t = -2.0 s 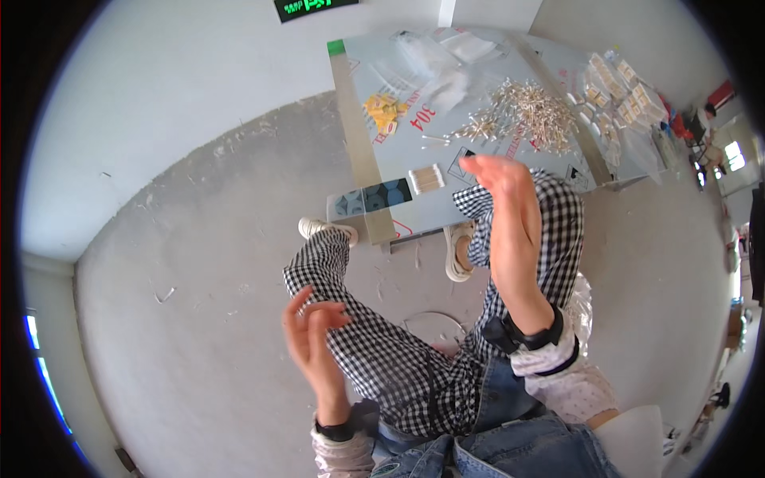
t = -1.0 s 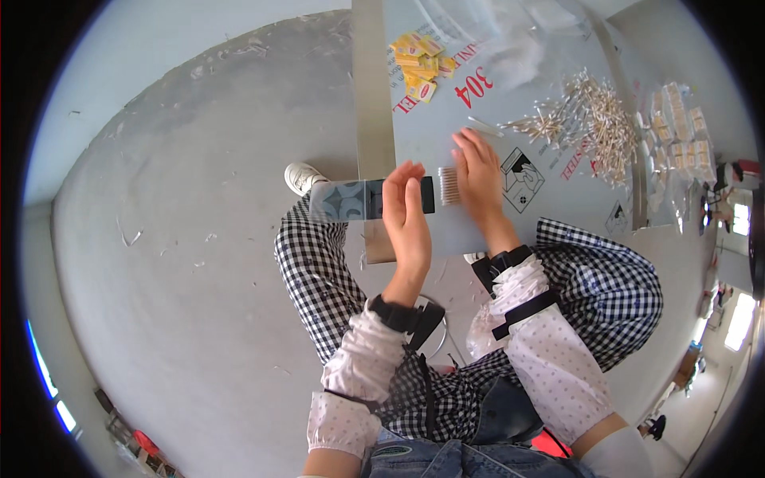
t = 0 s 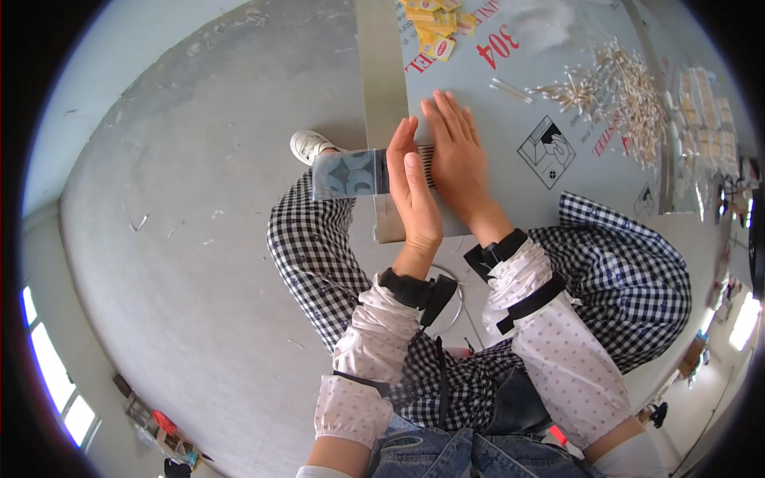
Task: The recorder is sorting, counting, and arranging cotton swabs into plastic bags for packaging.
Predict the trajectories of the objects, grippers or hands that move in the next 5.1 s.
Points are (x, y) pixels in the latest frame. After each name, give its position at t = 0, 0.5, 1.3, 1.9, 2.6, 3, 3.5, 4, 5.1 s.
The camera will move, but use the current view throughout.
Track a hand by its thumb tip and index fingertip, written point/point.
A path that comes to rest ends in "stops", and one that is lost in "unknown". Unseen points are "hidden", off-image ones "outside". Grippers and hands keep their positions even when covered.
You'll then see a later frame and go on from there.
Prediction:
small row of cotton swabs: (428, 166) (432, 165) (427, 165) (407, 170) (406, 172) (398, 172) (394, 172) (383, 175) (406, 171)
small clear plastic bag: (344, 174) (344, 174) (344, 174) (373, 179) (373, 180) (374, 181) (373, 180) (369, 179) (358, 174)
left hand: (402, 151)/(402, 121) (403, 172)/(397, 138) (379, 191)/(383, 134) (389, 192)/(395, 146) (394, 192)/(396, 148) (394, 192)/(397, 146) (395, 193)/(397, 146) (395, 191)/(400, 147) (447, 214)/(416, 149)
right hand: (436, 134)/(431, 101) (444, 134)/(434, 99) (443, 131)/(431, 97) (425, 135)/(409, 102) (427, 137)/(410, 102) (412, 133)/(397, 100) (406, 129)/(391, 98) (406, 140)/(400, 104) (453, 61)/(471, 49)

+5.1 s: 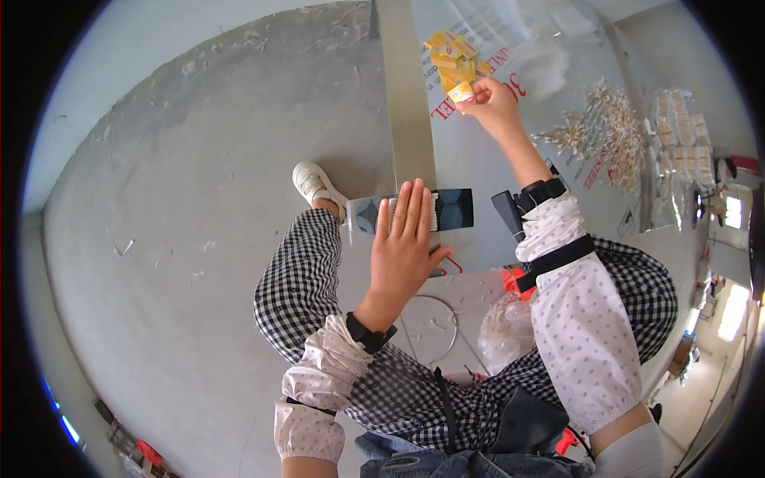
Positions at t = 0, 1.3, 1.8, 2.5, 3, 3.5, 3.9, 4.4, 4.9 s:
small row of cotton swabs: (422, 212) (406, 216) (411, 216) (399, 219) stops
small clear plastic bag: (371, 214) (386, 212) (391, 213) (396, 209) (374, 220) stops
yellow paper label: (461, 92) (410, 214) (410, 215) (400, 220) stops
bunch of cotton swabs: hidden hidden hidden hidden hidden (548, 139) (524, 143) (479, 192) (481, 198)
left hand: (452, 250)/(424, 190) (394, 209)/(388, 210) (388, 204)/(384, 209) (364, 190)/(368, 199) (338, 199)/(330, 181) (478, 185)/(494, 162) (483, 186)/(498, 167) (472, 202)/(482, 188) (449, 160)/(486, 148)
right hand: (455, 104)/(471, 91) (420, 199)/(426, 198) (462, 189)/(460, 169) (516, 194)/(503, 166) unknown

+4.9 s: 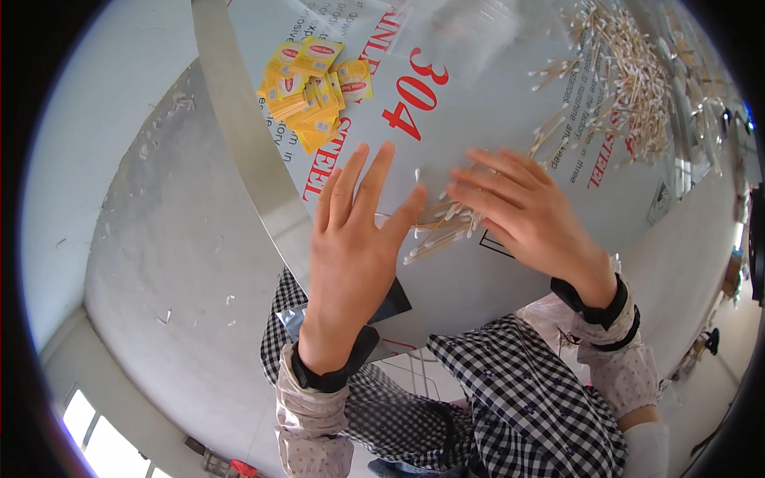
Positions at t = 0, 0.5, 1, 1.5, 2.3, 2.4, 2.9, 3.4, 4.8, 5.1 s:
bunch of cotton swabs: (452, 221) (437, 222) (432, 224) (458, 208) (458, 208) (458, 208) (458, 208) (443, 218) (433, 218) (437, 211)
left hand: (372, 225)/(419, 189) (364, 227)/(368, 218) (392, 206)/(392, 199) (395, 242)/(395, 233) (451, 323)/(452, 312) (476, 319)/(477, 308) (463, 261)/(449, 207) (430, 245)/(424, 208) (445, 261)/(426, 227) (499, 241)/(437, 182)
right hand: (489, 218)/(458, 193) (473, 215)/(462, 204) (466, 217)/(452, 208) (537, 223)/(532, 201) (535, 226)/(529, 204) (526, 264)/(521, 244) (604, 310)/(605, 299) (492, 216)/(480, 197) (518, 210)/(503, 183) (553, 196)/(541, 175)

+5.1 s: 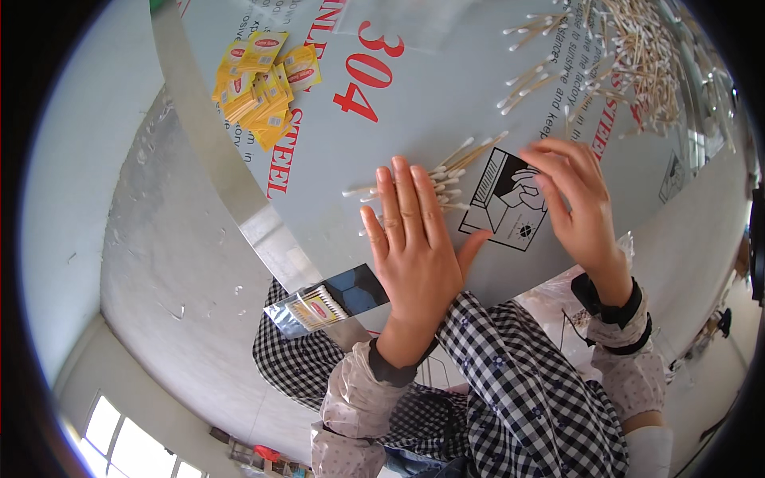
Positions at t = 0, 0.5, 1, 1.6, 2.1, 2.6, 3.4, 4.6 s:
bunch of cotton swabs: (418, 195) (417, 191) (410, 195) (411, 198) (409, 208) (416, 205) stops
left hand: (486, 225)/(408, 166) (483, 208)/(387, 150) (473, 221)/(385, 163) (480, 231)/(386, 173) (472, 249)/(368, 193) (477, 233)/(391, 171) (322, 268)/(288, 192) (287, 236)/(304, 138)
right hand: (547, 173)/(528, 150) (474, 163)/(461, 147) (584, 120)/(576, 108) (538, 127)/(540, 100) (572, 153)/(572, 140) (641, 263)/(643, 254) (472, 171)/(460, 147) (468, 162)/(427, 109)

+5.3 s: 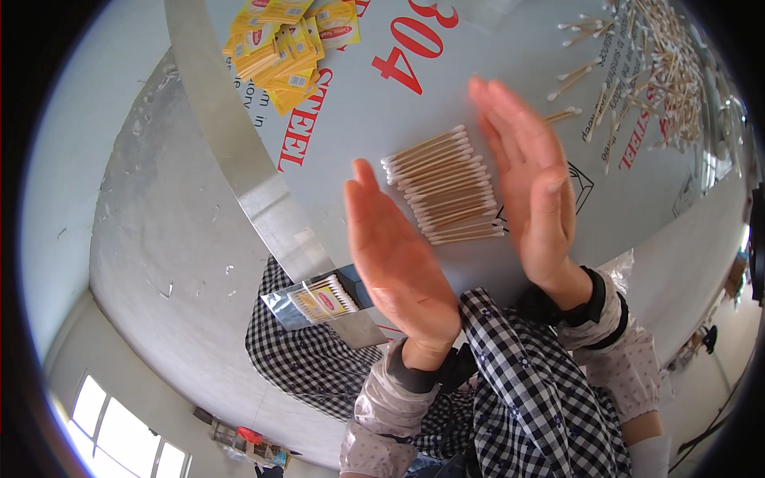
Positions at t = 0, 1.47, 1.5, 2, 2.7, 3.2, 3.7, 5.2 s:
right hand: (567, 176)/(493, 78) (584, 210)/(515, 118) (581, 211)/(508, 115) (568, 154)/(485, 61) (543, 148)/(464, 74) (576, 167)/(505, 82) (528, 220)/(524, 213) (513, 231)/(500, 224)

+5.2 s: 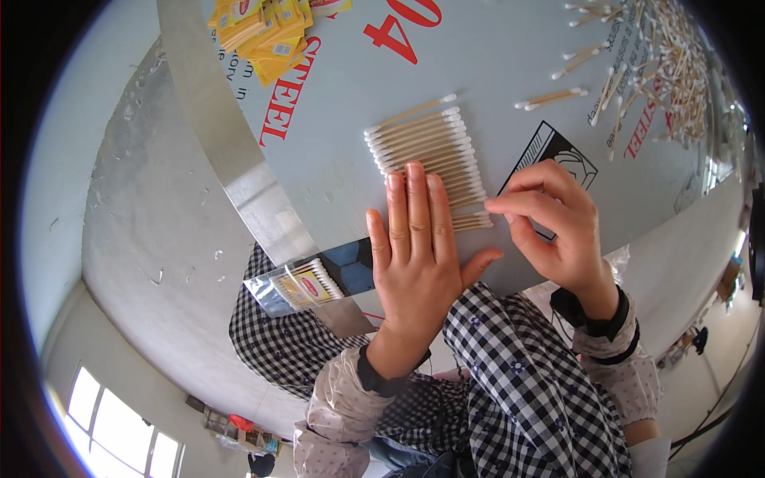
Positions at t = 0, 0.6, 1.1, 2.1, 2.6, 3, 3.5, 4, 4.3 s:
single wooden cotton swab: hidden hidden hidden hidden hidden (448, 173) (437, 176) (535, 178) hidden
right hand: (511, 216)/(498, 208) (507, 198)/(493, 186) (501, 187)/(490, 177) (495, 174)/(481, 164) (494, 167)/(476, 158) (495, 162)/(487, 155) (479, 188)/(495, 192) (578, 185)/(585, 186) (630, 270)/(636, 271)

